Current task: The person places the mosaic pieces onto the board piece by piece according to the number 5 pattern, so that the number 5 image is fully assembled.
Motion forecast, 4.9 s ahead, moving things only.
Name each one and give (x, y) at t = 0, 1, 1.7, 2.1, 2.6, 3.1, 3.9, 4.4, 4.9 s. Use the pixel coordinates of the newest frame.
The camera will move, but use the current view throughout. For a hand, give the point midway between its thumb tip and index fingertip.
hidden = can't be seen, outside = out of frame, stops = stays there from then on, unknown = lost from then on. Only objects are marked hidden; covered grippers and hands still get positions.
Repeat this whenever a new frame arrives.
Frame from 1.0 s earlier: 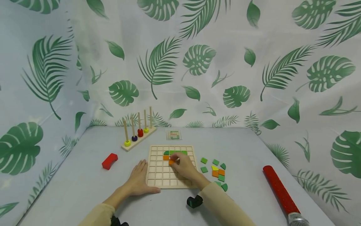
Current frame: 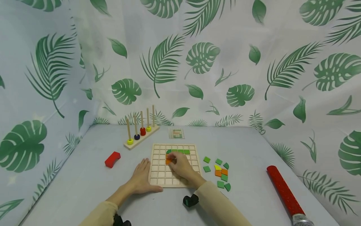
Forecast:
orange square tile: (225, 172) (225, 172) (225, 172) (225, 172) (225, 170) (222, 162) (198, 160) (184, 161) (177, 162)
right hand: (175, 159) (205, 160) (230, 167) (233, 170) (232, 168) (228, 161) (204, 159) (191, 158) (184, 160)

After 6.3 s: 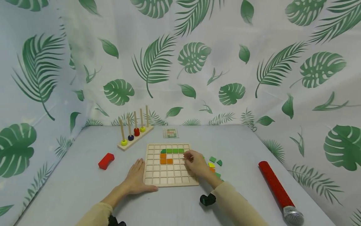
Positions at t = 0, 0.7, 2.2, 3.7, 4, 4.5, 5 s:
orange square tile: (212, 170) (212, 170) (211, 168) (182, 160) (176, 161) stops
right hand: (190, 157) (212, 161) (216, 167) (187, 157) (182, 158) stops

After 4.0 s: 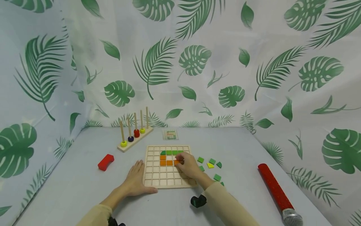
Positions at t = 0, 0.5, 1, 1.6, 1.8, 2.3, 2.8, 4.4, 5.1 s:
yellow quarter-circle tile: (210, 166) (210, 166) (210, 166) (210, 166) (210, 166) (210, 166) (210, 166) (196, 160) (183, 162)
right hand: (182, 160) (182, 161) (183, 160) (202, 158) (208, 160) (216, 164) (215, 165) (201, 159) (188, 161)

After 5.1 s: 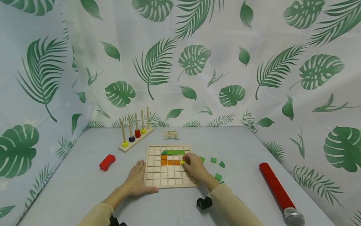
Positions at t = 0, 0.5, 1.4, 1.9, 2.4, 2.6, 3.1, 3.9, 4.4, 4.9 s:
green square tile: hidden hidden hidden hidden (214, 160) (214, 160) (213, 160) (203, 158) (194, 163) (186, 167)
right hand: (189, 161) (188, 161) (205, 155) (217, 155) (221, 159) (222, 159) (220, 159) (211, 156) (201, 160) (193, 164)

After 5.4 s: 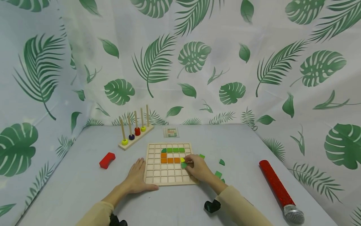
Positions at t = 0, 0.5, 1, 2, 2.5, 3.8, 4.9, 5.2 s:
green square tile: (218, 175) (218, 175) (218, 175) (218, 175) (217, 173) (197, 167) (184, 171) (185, 171)
right hand: (191, 162) (202, 156) (215, 155) (225, 170) (222, 171) (204, 164) (191, 169) (193, 167)

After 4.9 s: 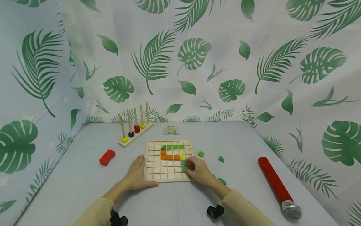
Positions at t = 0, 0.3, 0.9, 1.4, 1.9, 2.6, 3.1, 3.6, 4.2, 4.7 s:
dark green quarter-circle tile: (222, 181) (222, 181) (222, 181) (222, 181) (222, 181) (222, 182) (219, 183) (213, 186) (213, 185) (209, 177)
right hand: (191, 166) (193, 164) (210, 160) (221, 167) (226, 176) (230, 181) (225, 181) (220, 184) (218, 181) (214, 175)

